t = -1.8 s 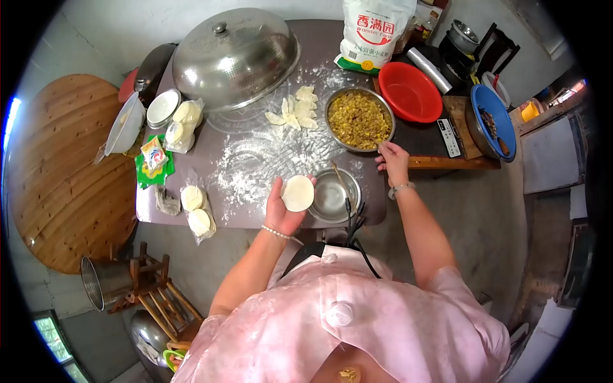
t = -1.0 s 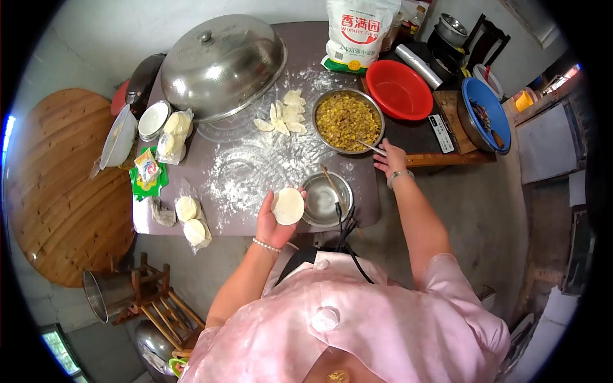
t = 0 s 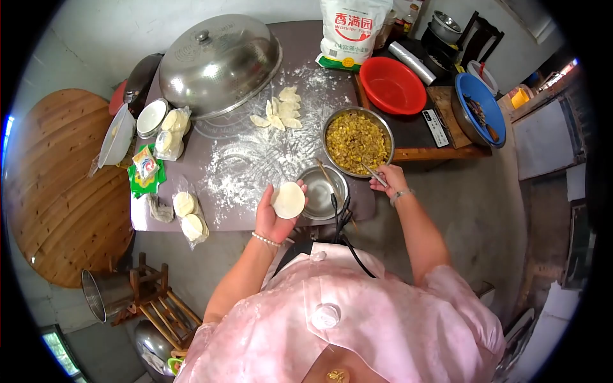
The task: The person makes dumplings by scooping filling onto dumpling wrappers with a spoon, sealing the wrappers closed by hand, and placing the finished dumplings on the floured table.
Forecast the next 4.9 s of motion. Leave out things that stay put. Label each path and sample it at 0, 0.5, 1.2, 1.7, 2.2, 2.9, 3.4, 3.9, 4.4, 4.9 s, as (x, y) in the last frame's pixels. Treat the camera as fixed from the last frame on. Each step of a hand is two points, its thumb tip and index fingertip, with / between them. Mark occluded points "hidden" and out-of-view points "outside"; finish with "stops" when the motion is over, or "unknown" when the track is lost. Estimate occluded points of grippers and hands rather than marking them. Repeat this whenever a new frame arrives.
round dumpling wrapper: (288, 200) (302, 196) (302, 200) (305, 199) (307, 198) (307, 196) (312, 181) (324, 165) (325, 167) (320, 170)
metal spoon: (373, 173) (371, 177) (379, 174) (378, 171) (366, 155) (358, 166) (368, 158) (345, 166) (343, 167) (340, 170)
left hand: (270, 185)/(295, 181) (283, 180)/(308, 178) (285, 183)/(307, 180) unknown
right hand: (378, 168)/(379, 170) (378, 184)/(385, 169) (384, 181)/(387, 186) (385, 185)/(388, 190) (384, 171)/(383, 169) (374, 171)/(371, 176) (386, 165)/(382, 167) (366, 178)/(364, 172) (368, 189)/(365, 179) (369, 191)/(367, 182)

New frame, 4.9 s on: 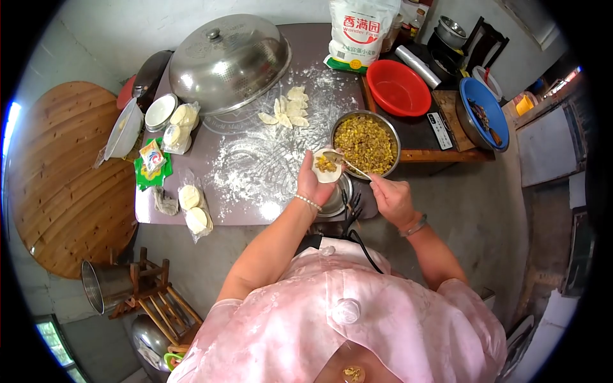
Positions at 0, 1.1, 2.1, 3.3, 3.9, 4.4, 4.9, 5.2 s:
round dumpling wrapper: (327, 166) (295, 186) (297, 189) (319, 191) (306, 189) (305, 175) (316, 171) (311, 170)
metal spoon: (347, 164) (382, 171) stops
wooden chopstick: (338, 180) (338, 180) (356, 195) (350, 190) (349, 190) (352, 194) (335, 191) (346, 187)
left hand: (308, 151)/(331, 146) (276, 173)/(299, 168) (276, 176)/(301, 172) (315, 186)/(323, 176) (291, 175)/(312, 172) (279, 164)/(307, 159) (287, 160)/(318, 154) (282, 160)/(314, 153)
right hand: (374, 185)/(372, 176) (368, 192)/(372, 192) (373, 204)/(369, 202) (376, 207)/(371, 201) (378, 205)/(372, 199) (382, 206)/(375, 200) (371, 204)/(365, 198) (378, 200)/(372, 193)

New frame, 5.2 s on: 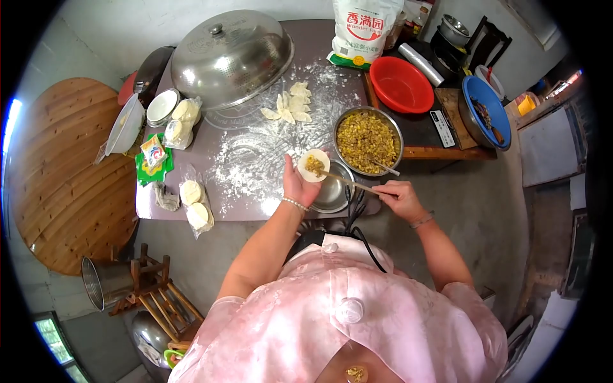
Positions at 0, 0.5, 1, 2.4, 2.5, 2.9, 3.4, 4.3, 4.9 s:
round dumpling wrapper: (314, 166) (310, 163) (300, 170) (317, 194) (311, 194) (305, 188) (304, 184) (310, 178) (315, 173)
wooden chopstick: (350, 182) (350, 183) (357, 186) (356, 179) (355, 178) (356, 197) (369, 204) (342, 170) (325, 162)
left hand: (285, 155)/(317, 149) (280, 154)/(313, 147) (272, 159)/(303, 153) (290, 168)/(329, 180) (282, 170)/(321, 179) (276, 167)/(314, 171) (273, 165)/(312, 168) unknown
right hand: (381, 196)/(375, 189) (384, 198)/(378, 192) (384, 195)/(378, 190) (384, 191)/(379, 185) (378, 193)/(375, 189) (373, 209)/(370, 207) (374, 210)/(371, 211) (351, 200)/(356, 197) (364, 166)/(365, 162)

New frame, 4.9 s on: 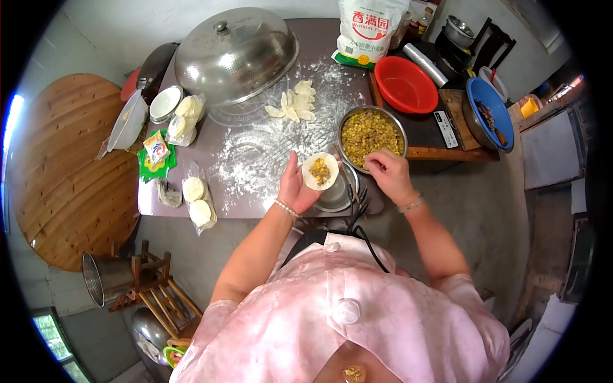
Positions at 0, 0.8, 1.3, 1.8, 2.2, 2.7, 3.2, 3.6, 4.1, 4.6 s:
round dumpling wrapper: (320, 171) (328, 180) (332, 188) (335, 198) (337, 191) (337, 191) (343, 180) (344, 175) (347, 177) (342, 175)
left hand: (291, 151)/(327, 152) (303, 151)/(343, 162) (311, 153)/(349, 172) (339, 171)/(356, 187) (348, 205)/(357, 191) (341, 202)/(355, 196) (347, 190)/(353, 172) (343, 184)/(342, 165) (336, 175)/(338, 169) (329, 178)/(328, 165)
right hand: (368, 164)/(369, 160) (358, 171)/(354, 162) (357, 189)/(352, 179) (352, 190)/(354, 187) (348, 180)/(350, 179) (346, 182)/(346, 177) (353, 175)/(356, 172) (361, 172)/(362, 170) stops

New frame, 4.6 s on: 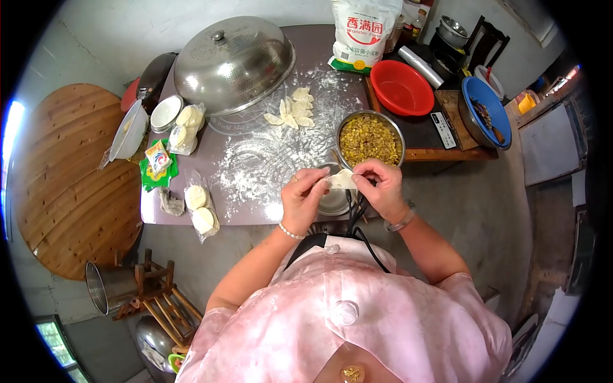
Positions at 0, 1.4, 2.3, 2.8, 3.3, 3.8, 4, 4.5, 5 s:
round dumpling wrapper: (341, 180) (327, 184) (330, 185) (337, 187) (335, 189) (335, 188) (337, 189) (339, 190) (341, 185)
left hand: (328, 183)/(327, 171) (328, 186)/(324, 174) (334, 187)/(332, 180) (339, 188)/(338, 180) (336, 186)/(334, 178) (337, 186)/(335, 181) (341, 191)/(339, 184) (341, 192)/(339, 180) (336, 190)/(334, 178)
right hand: (355, 176)/(357, 174) (346, 188)/(347, 161) (342, 188)/(345, 184) (351, 186)/(353, 182) (350, 185)/(351, 183) (350, 189)/(351, 185) (347, 188)/(351, 183) (349, 183)/(350, 174) (352, 181)/(350, 178)

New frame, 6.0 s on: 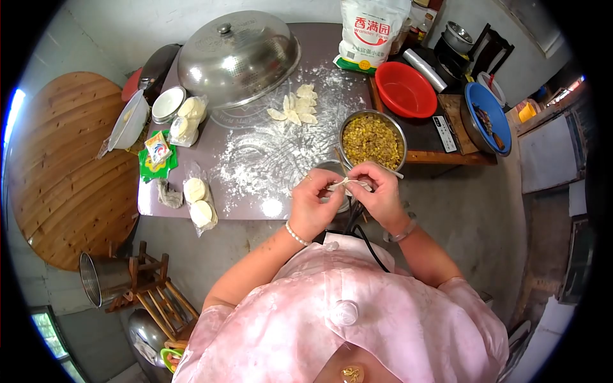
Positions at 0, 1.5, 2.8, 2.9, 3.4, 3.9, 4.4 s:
round dumpling wrapper: (348, 184) (365, 180) (371, 170) (370, 173) (369, 175) (366, 176) (345, 177)
left hand: (341, 187)/(340, 181) (331, 173)/(334, 163) (361, 166)/(360, 163) (359, 169)/(356, 165) (356, 177)/(357, 170) (348, 176)/(346, 172) (334, 175)/(332, 169)
right hand: (349, 185)/(351, 179) (368, 177)/(366, 171) (372, 168)/(374, 163) (370, 172)/(372, 166) (367, 171)/(369, 167) (362, 173)/(364, 169) (355, 163)/(348, 159)

